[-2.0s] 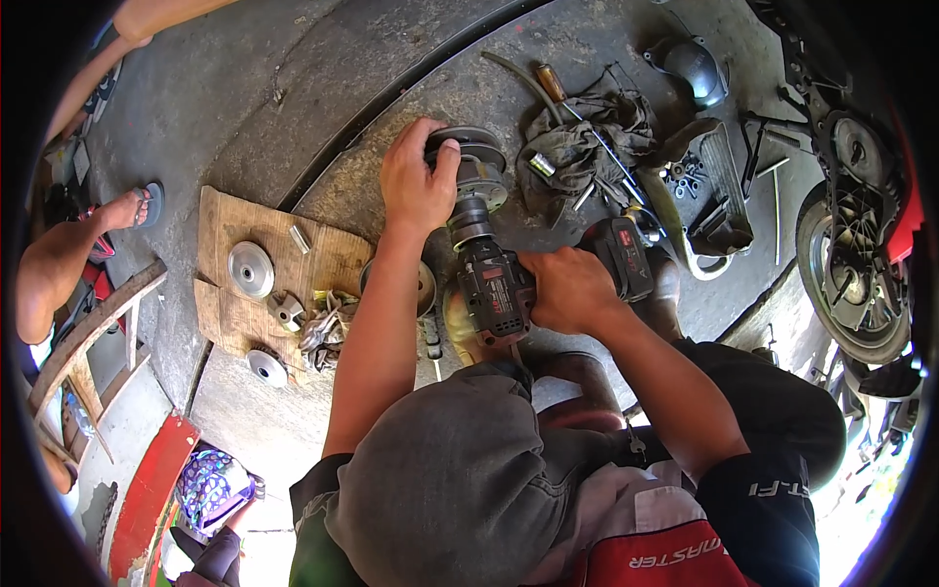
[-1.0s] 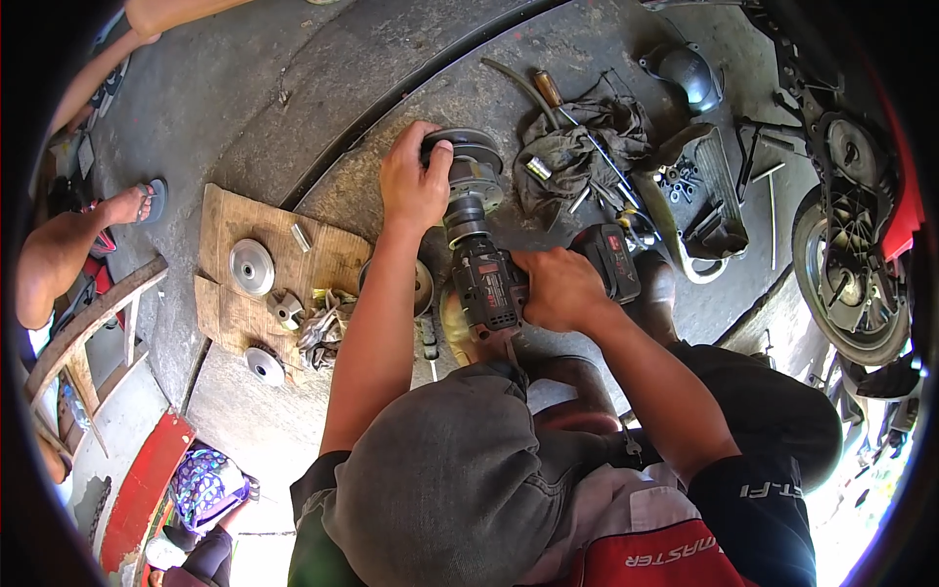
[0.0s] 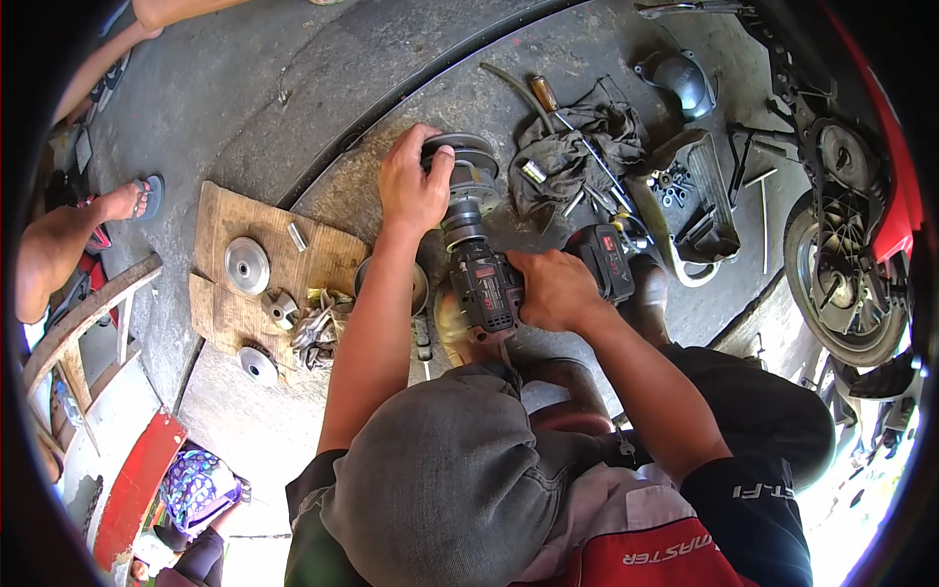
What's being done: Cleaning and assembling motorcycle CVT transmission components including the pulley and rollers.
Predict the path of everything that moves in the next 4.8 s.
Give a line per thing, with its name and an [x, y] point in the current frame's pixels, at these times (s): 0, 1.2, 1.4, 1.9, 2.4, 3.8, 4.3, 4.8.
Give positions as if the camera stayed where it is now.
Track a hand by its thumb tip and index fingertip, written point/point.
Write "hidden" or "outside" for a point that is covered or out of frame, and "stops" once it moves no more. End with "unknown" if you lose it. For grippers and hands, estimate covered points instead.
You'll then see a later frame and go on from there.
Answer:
cordless impact wrench: [483, 289] [480, 285] [483, 285] [483, 292] [483, 271] [530, 38] stops
clutch and driven pulley assembly: [462, 169] [455, 169] [457, 166] [459, 167] [460, 166] [453, 193] stops
dirty white rag: [317, 330] [317, 330] [317, 330] [317, 330] [317, 330] [349, 342] [431, 131] [456, 256]
large impact socket: [461, 216] [455, 213] [457, 213] [459, 217] [460, 205] hidden hidden [584, 267]
left hand: [447, 147]/[439, 138] [440, 147]/[431, 137] [440, 145]/[430, 137] [445, 146]/[436, 136] [445, 142]/[434, 133] [324, 355]/[317, 353] [360, 215]/[359, 202] [426, 264]/[445, 250]
right hand: [530, 303]/[520, 277] [523, 300]/[512, 274] [526, 302]/[515, 277] [529, 303]/[517, 277] [528, 293]/[515, 256] [499, 297]/[483, 270] [447, 154]/[431, 126] [483, 319]/[457, 297]

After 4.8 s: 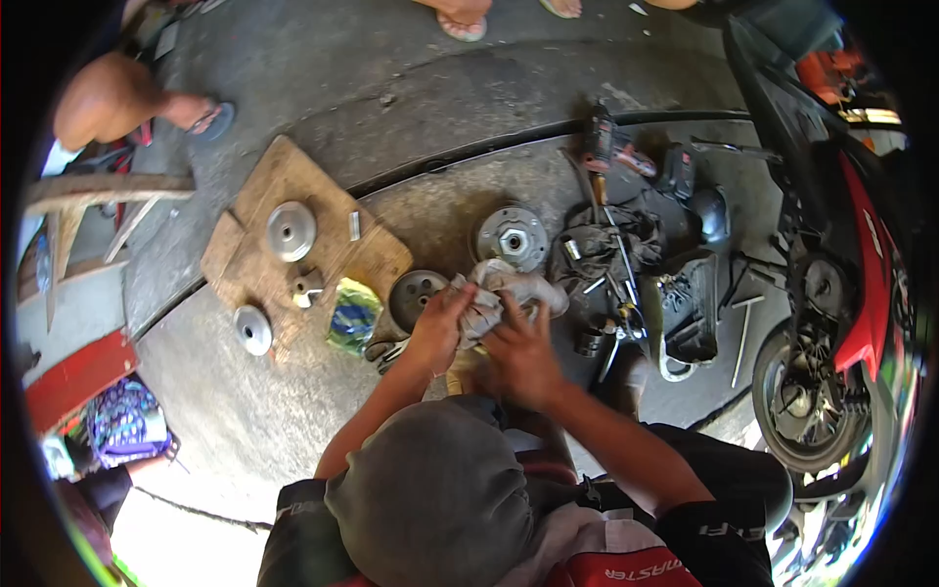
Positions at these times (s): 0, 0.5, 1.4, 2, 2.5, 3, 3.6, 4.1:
silver variator pulley: [252, 330] [252, 330] [801, 425] [672, 310] [642, 405] [639, 362] [715, 401] [745, 428]
dirty white rag: [506, 293] [550, 344] [717, 355] [781, 370] [742, 312] [681, 299] [610, 363] [641, 274]
left hand: [478, 291]/[491, 287] [330, 241]/[305, 241] [726, 480]/[916, 320] [694, 310]/[740, 257] [688, 389]/[714, 300] [641, 325]/[692, 286] [710, 408]/[757, 327] [732, 443]/[759, 295]
right hand: [506, 355]/[493, 328] [574, 333]/[550, 322] [788, 337]/[757, 285] [811, 424]/[808, 378] [739, 427]/[755, 362] [709, 405]/[717, 338] [731, 333]/[699, 321] [759, 279]/[711, 258]

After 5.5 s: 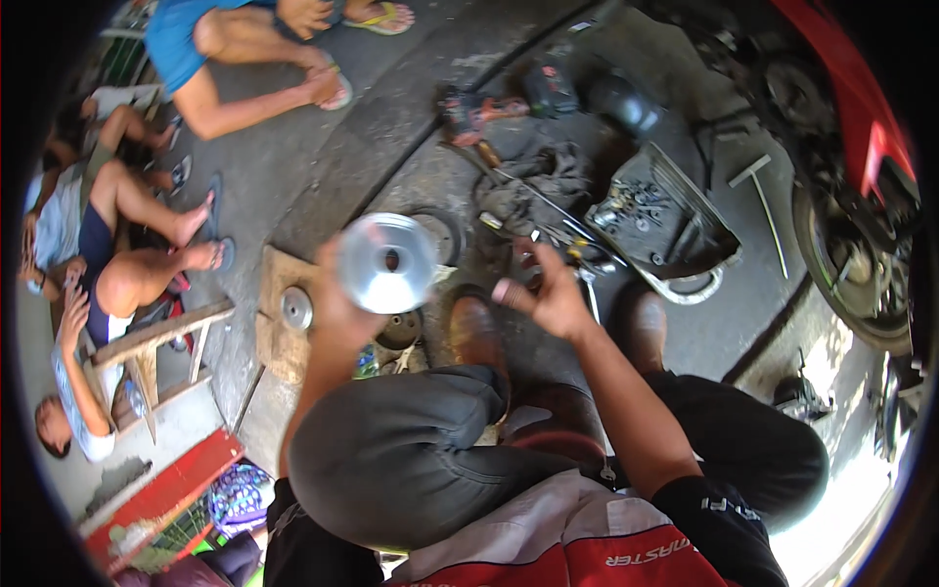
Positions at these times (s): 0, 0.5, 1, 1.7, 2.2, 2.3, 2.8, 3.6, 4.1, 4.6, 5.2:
silver variator pulley: [387, 263] [560, 274] [565, 281] [565, 281] [565, 281] [565, 281] [565, 281] [565, 281] [565, 281] [565, 281] [575, 208]
green and blue grease packet: [347, 358] [347, 358] [335, 339] [380, 385] [409, 395] [413, 392] [441, 404] [439, 430] [462, 391] [654, 187] [659, 234]
left hand: [327, 246]/[372, 236] [393, 325]/[379, 317] [335, 348]/[327, 342] [392, 387]/[378, 330] [410, 366]/[404, 313] [411, 356]/[405, 308] [433, 351]/[425, 306] [452, 363]/[444, 325] [469, 314]/[469, 319] [603, 149]/[585, 142] [577, 204]/[574, 176]
right hand: [495, 298]/[515, 242] [561, 301]/[567, 230] [490, 317]/[493, 272] [411, 383]/[417, 342] [438, 359]/[445, 334] [434, 358]/[441, 332] [475, 326]/[479, 308] [488, 348]/[483, 288] [499, 305]/[487, 270] [680, 165]/[683, 161] [688, 181]/[689, 144]

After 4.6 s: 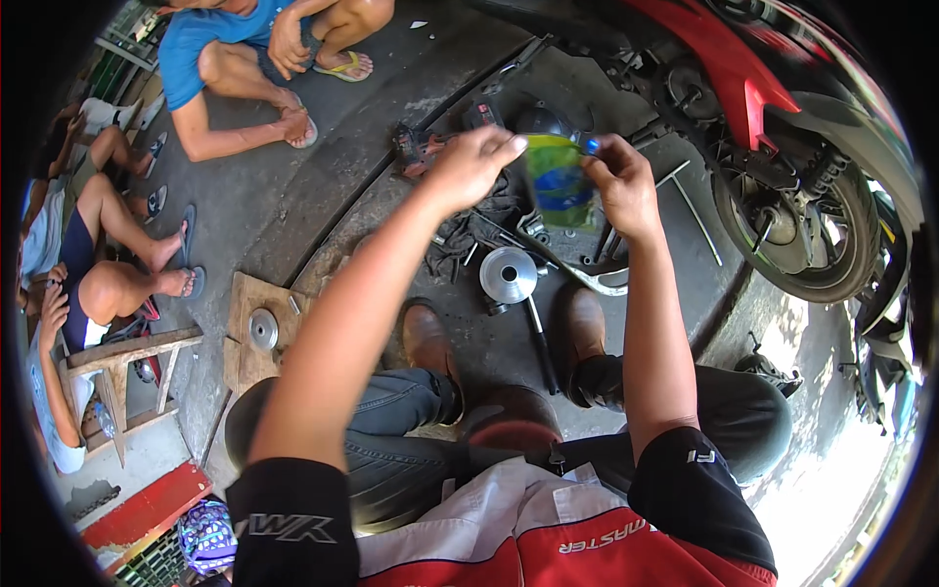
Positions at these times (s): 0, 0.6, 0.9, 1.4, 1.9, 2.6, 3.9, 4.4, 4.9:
silver variator pulley: [508, 274] [493, 201] [325, 157] [311, 215] [324, 236] [362, 254] [340, 267] [352, 244] [495, 145]
green and blue grease packet: [560, 179] [580, 226] stops
left hand: [520, 158]/[508, 157] [499, 198]/[503, 186] [222, 143]/[403, 82] [233, 253]/[357, 113] [247, 276]/[373, 139] [303, 398]/[383, 130] [358, 412]/[339, 143] [307, 358]/[369, 148] [348, 241]/[315, 125]
right hand: [586, 163]/[589, 159] [594, 174]/[595, 146] [437, 280]/[459, 148] [347, 352]/[366, 200] [385, 359]/[358, 257] [403, 342]/[388, 259] [440, 353]/[361, 275] [502, 303]/[407, 220] [599, 138]/[534, 112]

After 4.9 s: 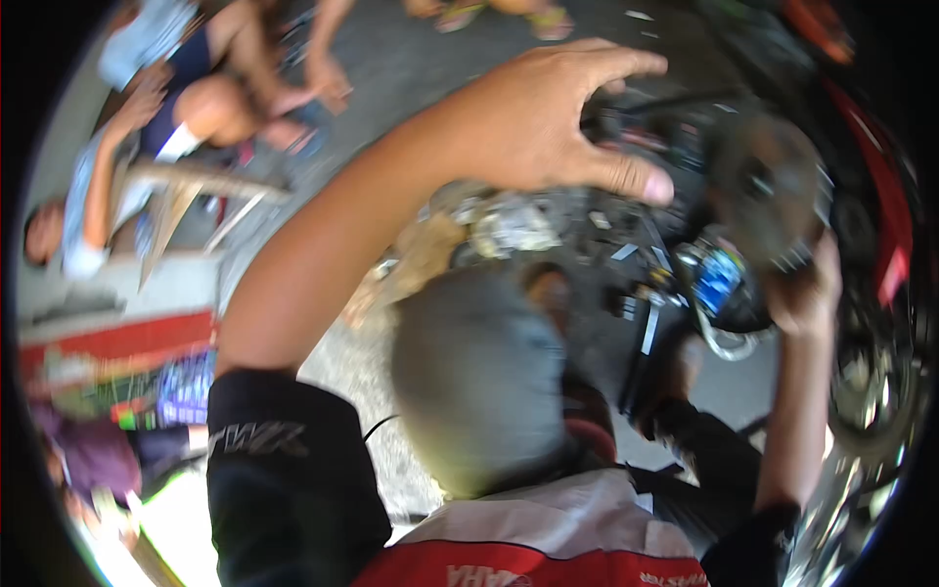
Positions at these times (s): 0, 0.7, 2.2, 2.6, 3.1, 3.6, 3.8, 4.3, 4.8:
silver variator pulley: [766, 191] [820, 292] [751, 232] [706, 230] [710, 238] [716, 239] [722, 240] [699, 228] [707, 223]
steel sleeve bushing: hidden [403, 210] [735, 237] [693, 242] [693, 247] [695, 249] [703, 247] [704, 234] hidden
left hand: [643, 191]/[636, 61] [434, 209]/[423, 202] [714, 214]/[728, 203] [685, 208]/[695, 206] [688, 206]/[698, 211] [693, 209]/[693, 211] [690, 198]/[704, 214] [682, 184]/[709, 204] [703, 207]/[712, 197]
right hand: [834, 239]/[779, 177] [871, 340]/[832, 277] [724, 289]/[829, 206] [692, 288]/[777, 182] [696, 291]/[789, 190] [703, 294]/[795, 192] [705, 296]/[794, 194] [698, 301]/[757, 218] [683, 301]/[722, 230]

